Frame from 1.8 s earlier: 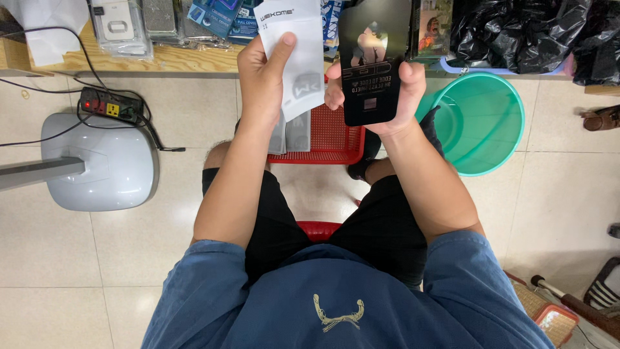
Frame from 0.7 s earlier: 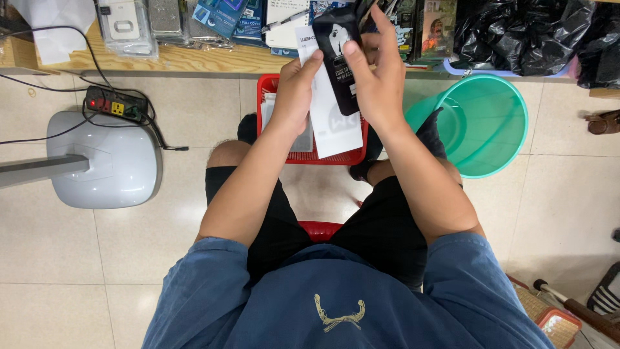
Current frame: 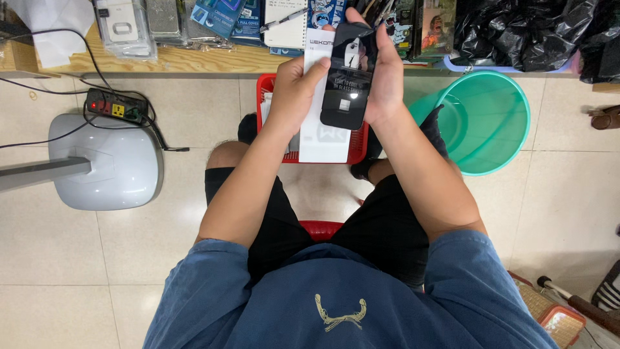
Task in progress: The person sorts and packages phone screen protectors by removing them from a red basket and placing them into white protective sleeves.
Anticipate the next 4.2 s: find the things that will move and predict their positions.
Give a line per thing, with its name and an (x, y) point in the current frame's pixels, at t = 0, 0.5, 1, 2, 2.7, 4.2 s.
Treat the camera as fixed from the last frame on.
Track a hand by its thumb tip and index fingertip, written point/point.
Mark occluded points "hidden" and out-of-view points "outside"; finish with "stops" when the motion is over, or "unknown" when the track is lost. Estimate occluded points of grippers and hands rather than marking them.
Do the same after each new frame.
black printed glass screen protector: (349, 76) (394, 60) (417, 60) (405, 60) (390, 57) hidden
white protective sleeve: (322, 99) (325, 102) (323, 123) (326, 132) (338, 131) (326, 93)
left hand: (328, 59)/(335, 59) (323, 56)/(319, 72) (343, 101)/(339, 100) (351, 112)/(351, 114) (357, 98)/(348, 111) (333, 79)/(331, 64)
right hand: (379, 24)/(348, 11) (450, 7)/(392, 9) (476, 7)/(417, 10) (461, 8)/(388, 20) (444, 3)/(388, 9) (338, 69)/(337, 63)

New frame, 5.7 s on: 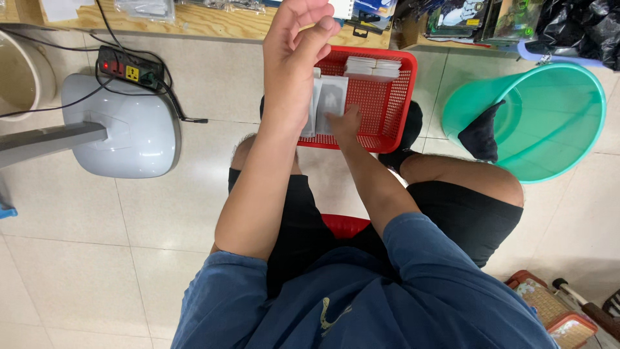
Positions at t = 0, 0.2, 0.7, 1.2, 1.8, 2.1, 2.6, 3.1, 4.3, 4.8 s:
white protective sleeve: (330, 104) (330, 105) (349, 97) (404, 37) (418, 65) (412, 72) (419, 65) (418, 64) (448, 138) (446, 151)
black printed glass screen protector: hidden hidden hidden hidden hidden hidden hidden outside (501, 49) (519, 53)
left hand: (328, 23)/(328, 4) (328, 25)/(329, 7) (326, 23)/(327, 7) (387, 58)/(386, 30) (401, 78)/(399, 53) (396, 81)/(391, 51) (400, 89)/(397, 76) (401, 86)/(399, 64) (412, 125)/(449, 151) (414, 121)/(469, 138)
right hand: (324, 113)/(346, 108) (334, 118)/(337, 118) (357, 106)/(357, 98) (411, 42)/(419, 36) (415, 46)/(415, 32) (407, 54)/(410, 45) (416, 49)/(420, 41) (407, 59)/(412, 44) (568, 68)/outside outside

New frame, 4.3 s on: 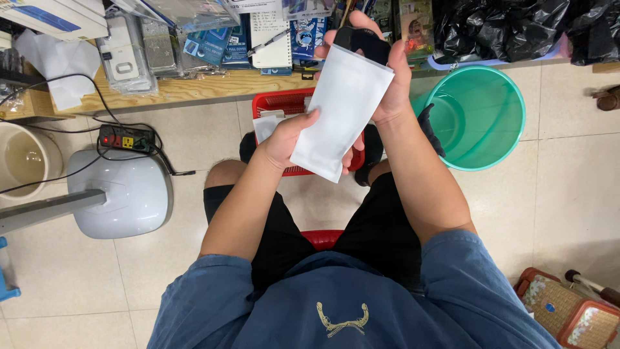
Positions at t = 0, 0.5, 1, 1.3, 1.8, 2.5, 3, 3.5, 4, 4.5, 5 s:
white protective sleeve: (341, 112) (345, 123) (336, 109) (318, 124) (310, 83) (283, 74) (303, 87) (276, 80) (273, 78) (304, 78) (290, 83)
black printed glass screen protector: (361, 47) (378, 48) (419, 41) (343, 82) (317, 87) (305, 74) (314, 84) (280, 68) (284, 69) (320, 83) (302, 82)
left hand: (317, 111)/(359, 130) (319, 108)/(372, 118) (319, 105)/(365, 112) (302, 90)/(353, 92) (290, 87)/(338, 80) (293, 87)/(307, 54) (288, 79)/(332, 80) (249, 63)/(292, 51) (258, 70)/(302, 55) (305, 86)/(319, 63) (281, 74)/(310, 57)
right hand: (403, 48)/(355, 17) (432, 16)/(369, 9) outside (391, 28)/(354, 18) (378, 52)/(350, 7) (365, 36)/(346, 11) (343, 83)/(337, 22) (302, 133)/(278, 80) (325, 102)/(319, 43) (316, 106)/(310, 41) (302, 121)/(283, 64)

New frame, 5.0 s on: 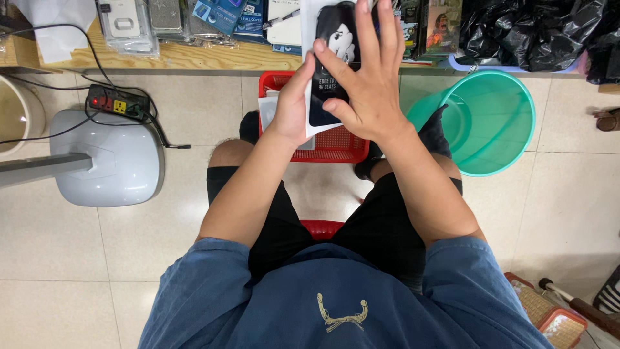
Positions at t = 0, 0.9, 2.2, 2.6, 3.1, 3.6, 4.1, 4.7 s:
white protective sleeve: (320, 66) (287, 52) (329, 57) (304, 58) (316, 67) (320, 67) (296, 57) (284, 48)
black printed glass screen protector: (332, 66) (294, 42) (337, 72) (310, 56) (319, 65) (323, 68) (298, 53) (294, 38)
left hand: (312, 55)/(344, 40) (256, 26)/(319, 19) (313, 57)/(355, 66) (278, 36)/(324, 31) (302, 43)/(331, 46) (310, 46)/(331, 46) (278, 30)/(311, 29) (256, 21)/(310, 15)
right hand: (329, 110)/(317, 44) (301, 151)/(276, 104) (369, 81)/(373, 15) (310, 137)/(292, 81) (366, 92)/(362, 27) (347, 122)/(334, 56) (326, 159)/(297, 107) (309, 145)/(289, 94)

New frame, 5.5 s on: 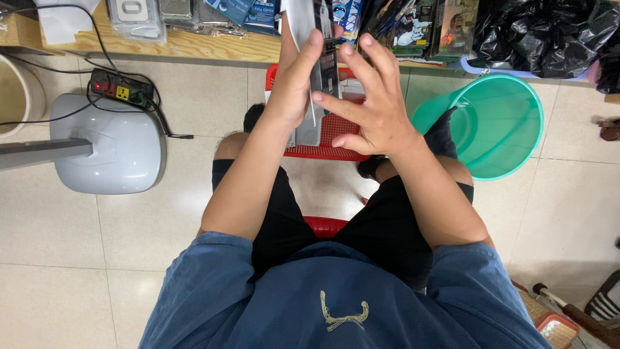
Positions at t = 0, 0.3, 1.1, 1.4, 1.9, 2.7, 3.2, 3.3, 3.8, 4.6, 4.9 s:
white protective sleeve: (306, 48) (325, 53) (371, 61) (371, 63) (367, 61) (341, 45) (332, 41) (333, 41) (333, 42) (349, 48) (349, 48)
black printed glass screen protector: (328, 53) (345, 53) (385, 62) (389, 64) (384, 69) (427, 50) (419, 73) (414, 76) (404, 67) (401, 49) (393, 42)
left hand: (315, 35)/(314, 5) (324, 56)/(311, 11) (375, 132)/(368, 20) (384, 126)/(378, 36) (383, 119)/(375, 39) (351, 61)/(338, 8) (345, 54)/(330, 11) (346, 54)/(330, 11) (347, 55)/(334, 13) (362, 69)/(353, 23) (359, 65)/(354, 27)
right hand: (340, 148)/(315, 96) (358, 139)/(331, 85) (415, 103)/(399, 40) (400, 77)/(416, 20) (401, 96)/(401, 28) (483, 26)/(425, 0) (478, 25)/(438, 10) (473, 29)/(432, 9) (461, 24)/(411, 4) (462, 16)/outside (441, 16)/(428, 10)

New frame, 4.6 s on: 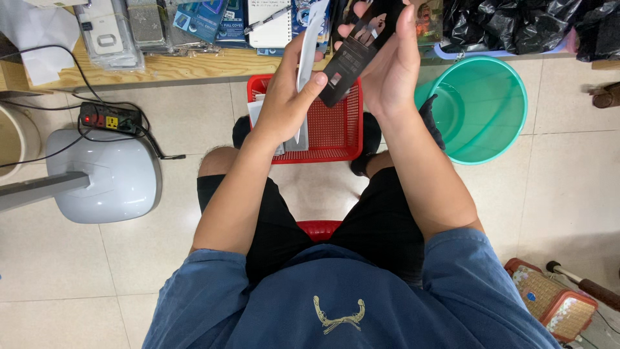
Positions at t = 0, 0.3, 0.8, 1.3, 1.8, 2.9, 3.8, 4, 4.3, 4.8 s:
white protective sleeve: (308, 56) (308, 56) (308, 82) (312, 94) (318, 84) (318, 112) (318, 128) (317, 132) (320, 130) (331, 119)
black printed glass screen protector: (358, 50) (351, 44) (347, 48) (364, 65) (386, 65) (408, 58) (408, 65) (408, 67) (402, 70) (369, 59)
left hand: (321, 75)/(309, 31) (319, 72)/(312, 34) (314, 67)/(338, 69) (310, 67)/(343, 93) (310, 82)/(321, 77) (322, 99)/(320, 98) (322, 104)/(315, 115) (324, 108)/(317, 119) (328, 112)/(312, 119) (337, 96)/(338, 99)
right hand: (410, 11)/outside (390, 14)/(380, 9) (408, 7)/outside (459, 11)/(394, 12) outside/(407, 8) (493, 1)/outside unknown

